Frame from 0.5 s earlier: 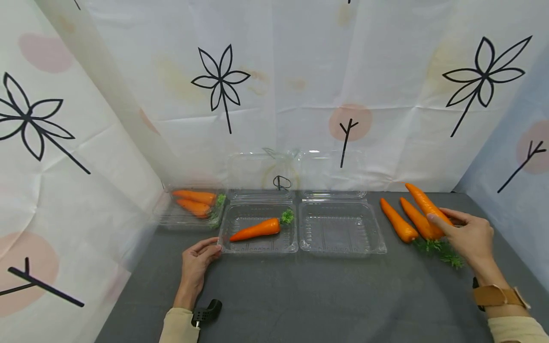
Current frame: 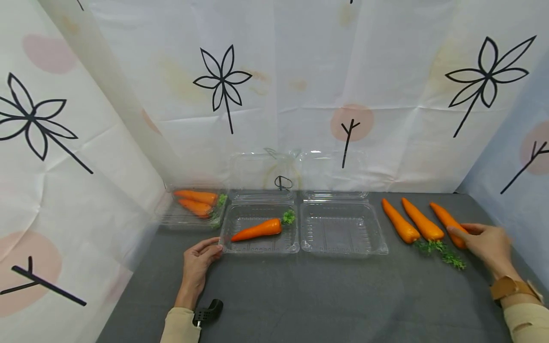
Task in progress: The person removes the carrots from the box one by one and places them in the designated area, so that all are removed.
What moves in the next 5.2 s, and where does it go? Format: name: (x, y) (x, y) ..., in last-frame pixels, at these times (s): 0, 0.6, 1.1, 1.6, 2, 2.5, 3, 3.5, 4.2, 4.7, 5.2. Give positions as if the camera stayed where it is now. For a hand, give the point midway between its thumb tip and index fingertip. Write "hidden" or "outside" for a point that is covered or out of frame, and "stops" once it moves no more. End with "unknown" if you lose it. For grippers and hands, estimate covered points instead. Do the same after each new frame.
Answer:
dark orange toy carrot: (260, 230) (260, 230) (260, 230) (260, 230) (260, 230) (256, 233) (252, 227) (298, 187) (425, 198) (440, 214) (439, 216)
right hand: (460, 228) (442, 213) (370, 208) (302, 219) (267, 229) (262, 233) (259, 227) (307, 196) (431, 205) (450, 221) (450, 223)

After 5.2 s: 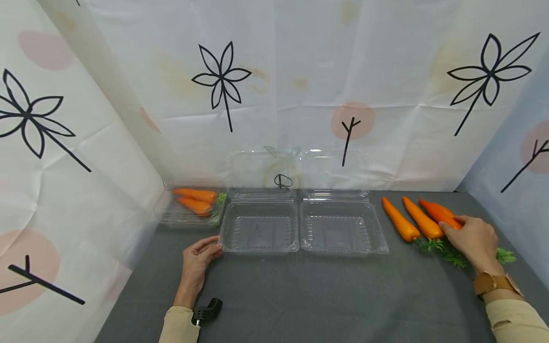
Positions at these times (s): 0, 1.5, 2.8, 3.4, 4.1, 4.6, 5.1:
orange toy carrot: (196, 206) (196, 206) (191, 223) stops
orange toy carrot: (197, 195) (197, 195) (194, 211) stops
clear plastic clamshell box: (192, 209) (191, 208) (187, 223) stops
left hand: (217, 242) (194, 222) (187, 245) (143, 249) (143, 243) (143, 246) (142, 248)
right hand: (451, 222) (386, 226) (238, 251) (199, 251) (197, 240) (199, 242) (199, 247)

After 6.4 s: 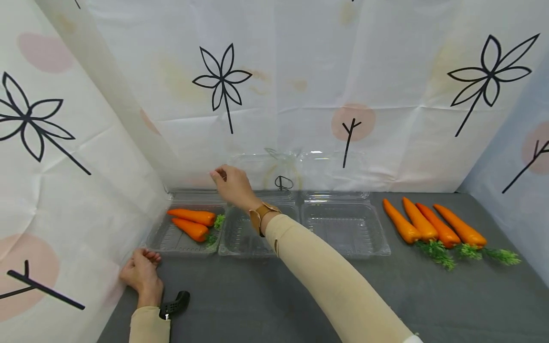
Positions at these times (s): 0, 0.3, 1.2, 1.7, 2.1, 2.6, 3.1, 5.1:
orange toy carrot: (192, 230) (192, 230) (192, 230) (186, 228) (186, 228) (184, 224) (180, 196) (393, 228)
right hand: (209, 173) (213, 167) (191, 236) (191, 240) (191, 239) (185, 228) (190, 205) (401, 241)

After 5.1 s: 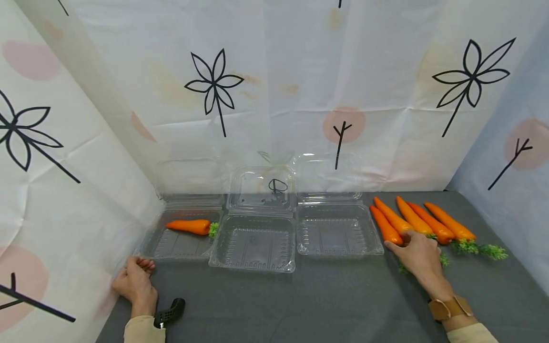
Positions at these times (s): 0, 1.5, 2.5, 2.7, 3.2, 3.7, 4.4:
orange toy carrot: (190, 227) (182, 226) (185, 227) (183, 229) (176, 223) (203, 189) (379, 194)
right hand: (394, 239) (180, 228) (190, 236) (192, 235) (185, 230) (214, 199) (387, 206)

